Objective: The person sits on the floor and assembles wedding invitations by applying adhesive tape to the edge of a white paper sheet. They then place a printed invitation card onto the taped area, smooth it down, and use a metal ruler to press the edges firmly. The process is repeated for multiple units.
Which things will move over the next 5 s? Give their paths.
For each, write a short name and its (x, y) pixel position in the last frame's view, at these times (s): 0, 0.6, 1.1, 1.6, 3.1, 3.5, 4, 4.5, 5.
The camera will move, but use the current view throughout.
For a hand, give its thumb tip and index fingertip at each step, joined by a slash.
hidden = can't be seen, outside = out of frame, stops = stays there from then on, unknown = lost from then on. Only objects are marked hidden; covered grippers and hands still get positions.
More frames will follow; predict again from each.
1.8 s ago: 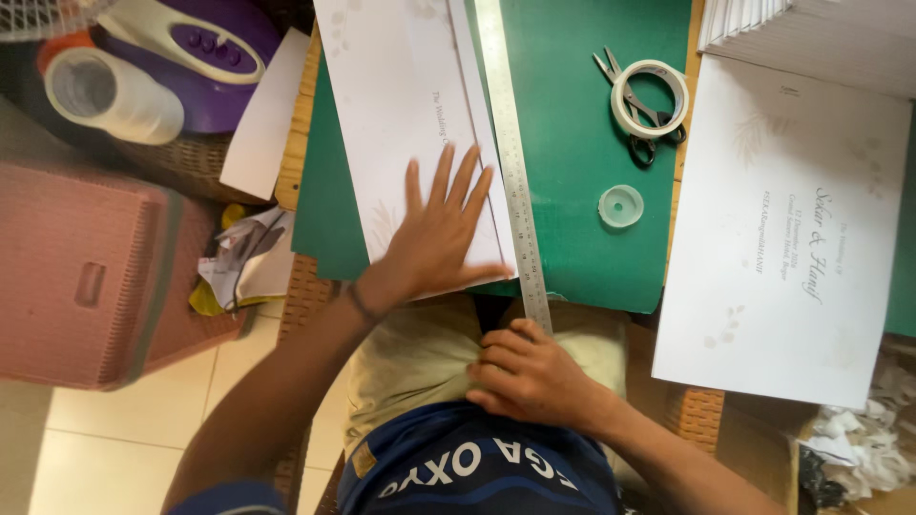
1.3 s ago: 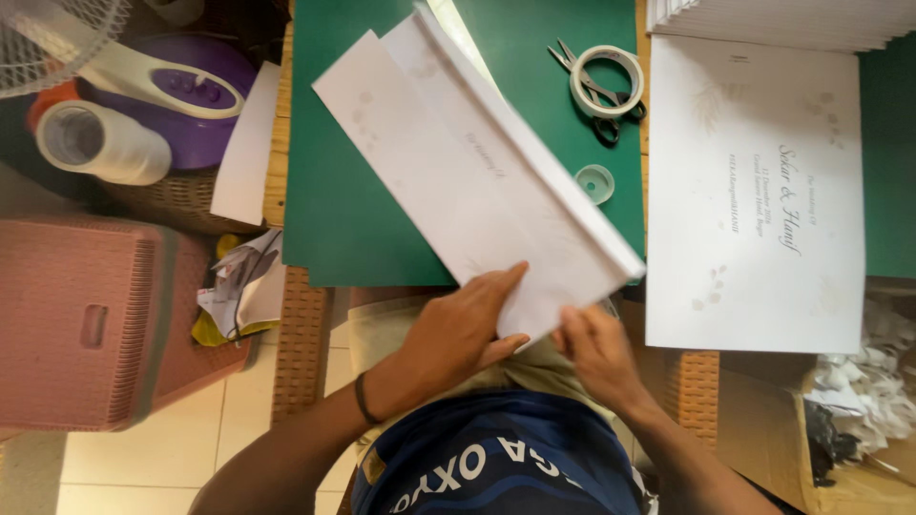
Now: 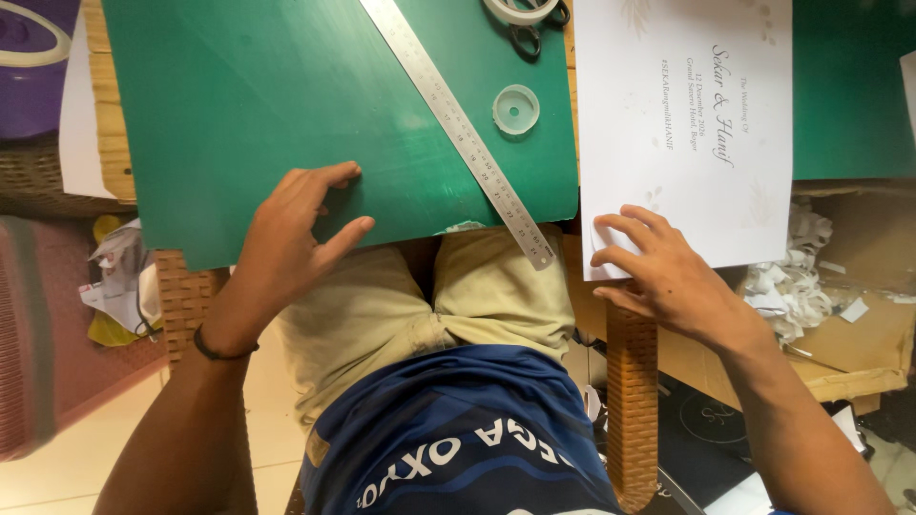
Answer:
white tape roll: (521, 4) (521, 4) (521, 4) (521, 4) (498, 0) (370, 148) (466, 187) (447, 239) (489, 290)
printed wedding invitation sheet: hidden hidden hidden hidden (212, 267) (192, 271) (180, 208) (219, 177) (219, 177)
left hand: (371, 221)/(354, 168) (364, 220)/(351, 169) (364, 219)/(351, 168) (361, 220)/(351, 172) outside outside outside (412, 187)/(421, 182) outside
right hand: (608, 291)/(601, 265) (612, 286)/(608, 268) (618, 279)/(614, 256) (616, 293)/(610, 264) (491, 62)/(503, 34) (409, 181)/(402, 163) (476, 238)/(463, 214) (469, 287)/(464, 274) (488, 272)/(487, 250)

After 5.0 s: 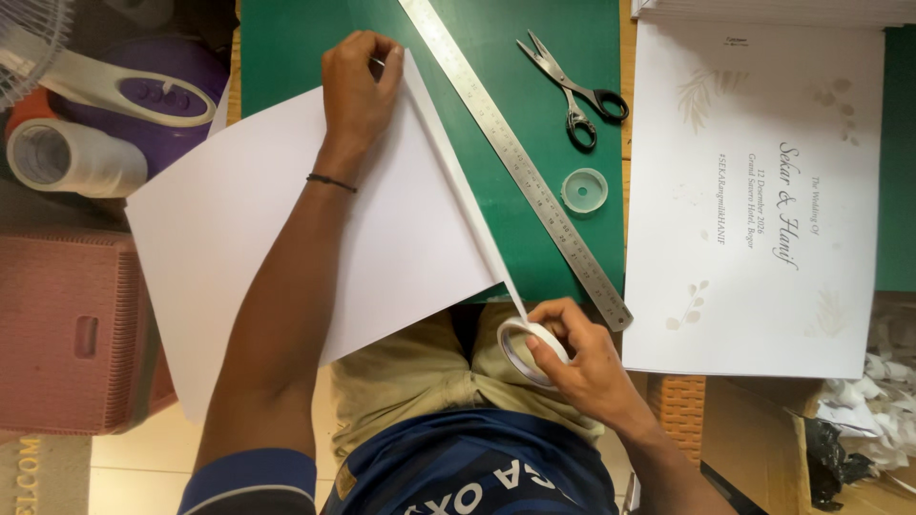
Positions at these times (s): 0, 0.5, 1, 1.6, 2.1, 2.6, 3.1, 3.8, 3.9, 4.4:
white tape roll: (532, 352) (527, 347) (522, 344) (513, 328) (526, 337) (510, 306) (507, 281) (506, 281) (505, 298) (491, 283)
black-handled scissors: (571, 93) (571, 93) (571, 93) (571, 93) (571, 93) (566, 99) (575, 125) (609, 202) (609, 153) (575, 103)
printed wedding invitation sheet: (322, 236) (322, 236) (322, 236) (322, 236) (322, 236) (278, 248) (280, 237) (285, 242) (277, 238) (298, 243)
left hand: (399, 43)/(397, 53) (399, 48)/(395, 54) (397, 39)/(385, 47) (404, 52)/(396, 47) (508, 324)/(513, 282) (501, 278)/(494, 268) (499, 256)/(488, 270) (499, 254)/(488, 259) (501, 270)/(493, 266) (494, 248)/(483, 205)
right hand: (531, 338)/(534, 314) (536, 336)/(526, 320) (528, 334)/(520, 319) (519, 331)/(512, 308) (525, 328)/(525, 303) (582, 129)/(595, 87) (598, 177)/(579, 130) (652, 216)/(616, 181) (635, 179)/(635, 139) (525, 297)/(528, 306)

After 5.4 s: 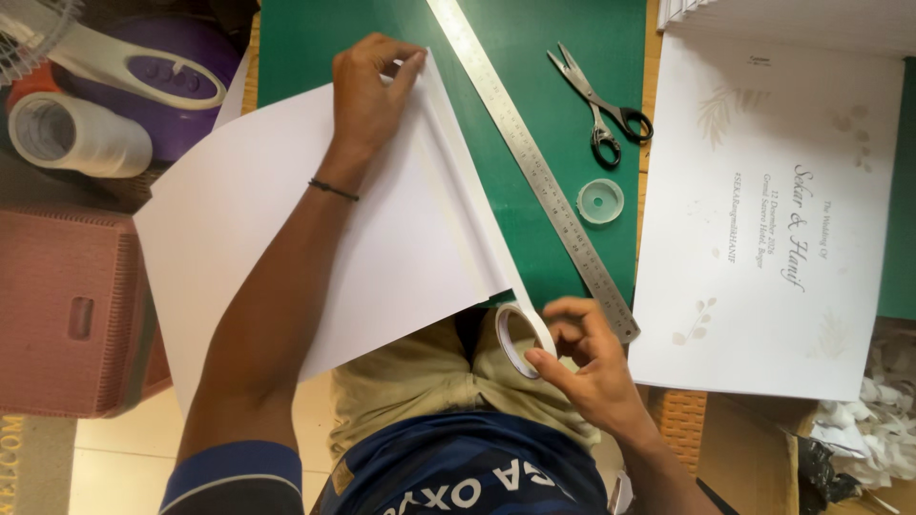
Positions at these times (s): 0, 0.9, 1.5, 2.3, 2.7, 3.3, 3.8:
white tape roll: (525, 340) (530, 337) (529, 335) (521, 327) (515, 332) (524, 303) (523, 314)
black-handled scissors: (600, 109) (600, 109) (600, 109) (600, 109) (621, 114) (580, 279) (622, 129)
printed wedding invitation sheet: (465, 186) (465, 186) (465, 186) (465, 186) (454, 168) (441, 161) (446, 163)
left hand: (432, 63)/(433, 65) (425, 52)/(414, 44) (424, 42)/(409, 54) (516, 300)/(520, 282) (513, 301)/(514, 289) (514, 275)/(499, 272) (514, 281)/(508, 271)
right hand: (526, 357)/(535, 313) (536, 333)/(527, 317) (534, 328)/(525, 308) (561, 299)/(557, 275) (645, 160)/(650, 115) (624, 289)/(592, 257) (642, 171)/(655, 126)

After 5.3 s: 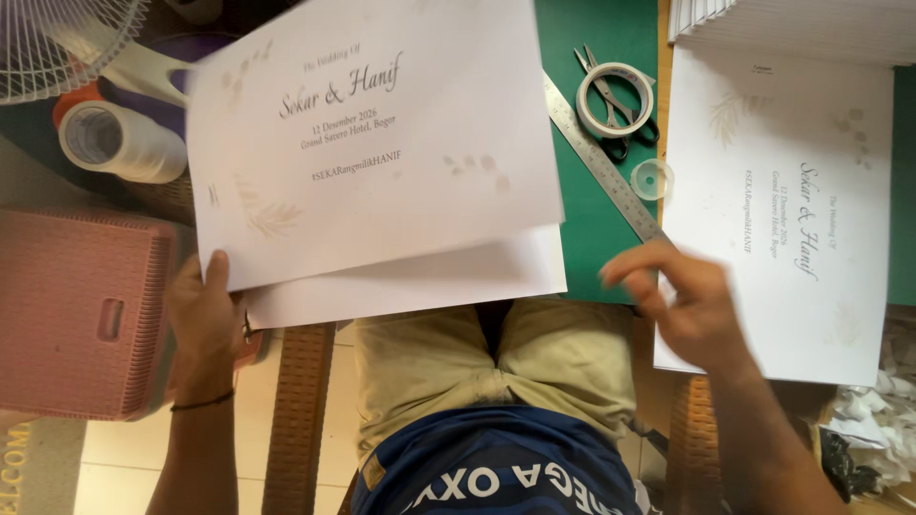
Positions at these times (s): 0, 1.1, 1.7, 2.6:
printed wedding invitation sheet: (372, 136) (518, 238) (580, 254) (554, 273)
printed wedding invitation sheet: (429, 279) (553, 13) hidden hidden
left hand: (221, 252)/(235, 246) (349, 172)/(347, 140) (294, 272)/(297, 239) (138, 320)/(220, 294)
right hand: (613, 284)/(600, 278) (681, 260)/(672, 239) outside outside/(905, 314)

